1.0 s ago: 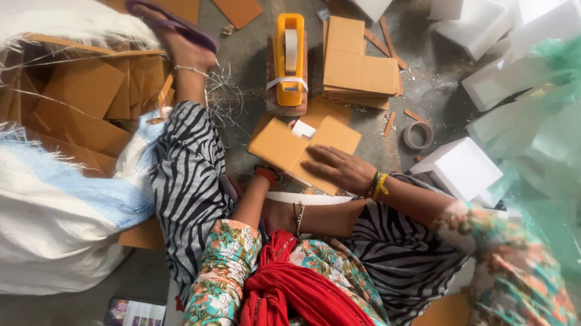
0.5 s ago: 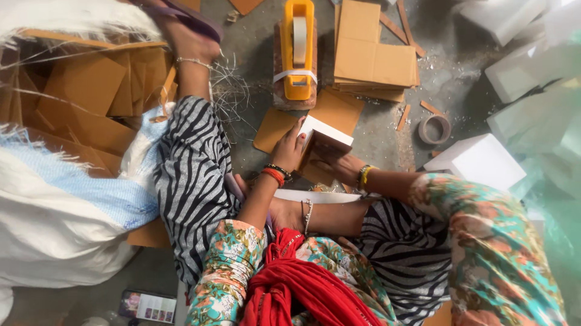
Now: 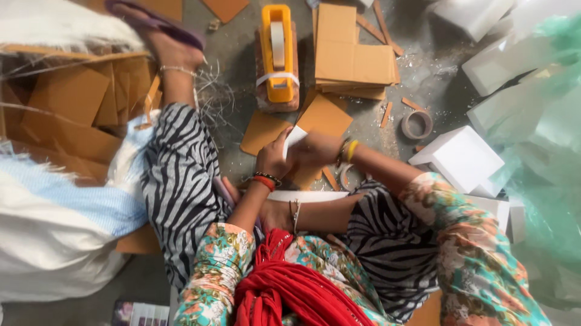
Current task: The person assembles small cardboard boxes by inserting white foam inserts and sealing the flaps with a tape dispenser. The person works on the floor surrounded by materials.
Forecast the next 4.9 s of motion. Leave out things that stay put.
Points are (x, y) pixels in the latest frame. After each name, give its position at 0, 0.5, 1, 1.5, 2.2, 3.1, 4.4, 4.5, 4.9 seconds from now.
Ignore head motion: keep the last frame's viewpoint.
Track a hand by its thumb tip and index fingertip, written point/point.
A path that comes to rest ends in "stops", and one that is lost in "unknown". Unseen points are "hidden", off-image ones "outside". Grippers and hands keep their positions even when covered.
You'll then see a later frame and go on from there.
white foam corner insert: (294, 139) (288, 149) (269, 137) (272, 129) (274, 127) (234, 87) (275, 121) stops
brown L-shaped cardboard piece: (304, 161) (291, 169) (275, 146) (276, 138) (277, 136) (245, 118) (278, 131) stops
left hand: (290, 153)/(288, 127) (272, 166)/(265, 135) (269, 145)/(265, 124) (269, 139)/(266, 123) (260, 141)/(265, 119) (206, 131)/(203, 114) (265, 131)/(266, 113) stops
right hand: (299, 157)/(297, 157) (316, 110)/(318, 116) (284, 111)/(280, 118) (293, 113)/(298, 125) (282, 98)/(280, 101) (273, 110)/(279, 91) (286, 130)/(297, 125) (281, 131)/(286, 108) (284, 98)/(281, 100)

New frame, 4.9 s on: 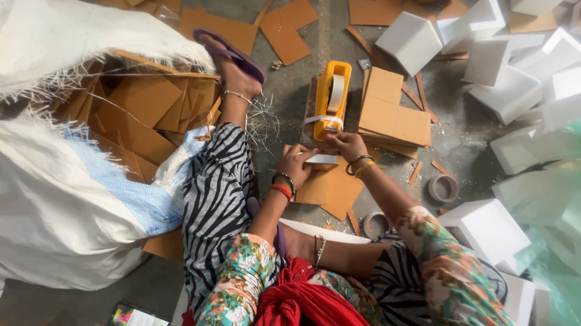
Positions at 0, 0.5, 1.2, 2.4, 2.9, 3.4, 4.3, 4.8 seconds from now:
white foam corner insert: (321, 159) (325, 168) (319, 151) (324, 155) (328, 151) (334, 157) (296, 161) (298, 158)
left hand: (310, 166)/(318, 150) (307, 167)/(319, 156) (319, 157)/(315, 138) (314, 162)/(324, 145) (311, 156)/(324, 142) (316, 160)/(331, 150) (286, 155)/(260, 144) (310, 154)/(301, 138)
right hand: (331, 137)/(327, 138) (339, 153)/(336, 154) (328, 152)/(327, 135) (329, 147)/(334, 136) (330, 131)/(336, 134) (334, 147)/(344, 145) (338, 149)/(331, 140) (345, 116)/(344, 118)

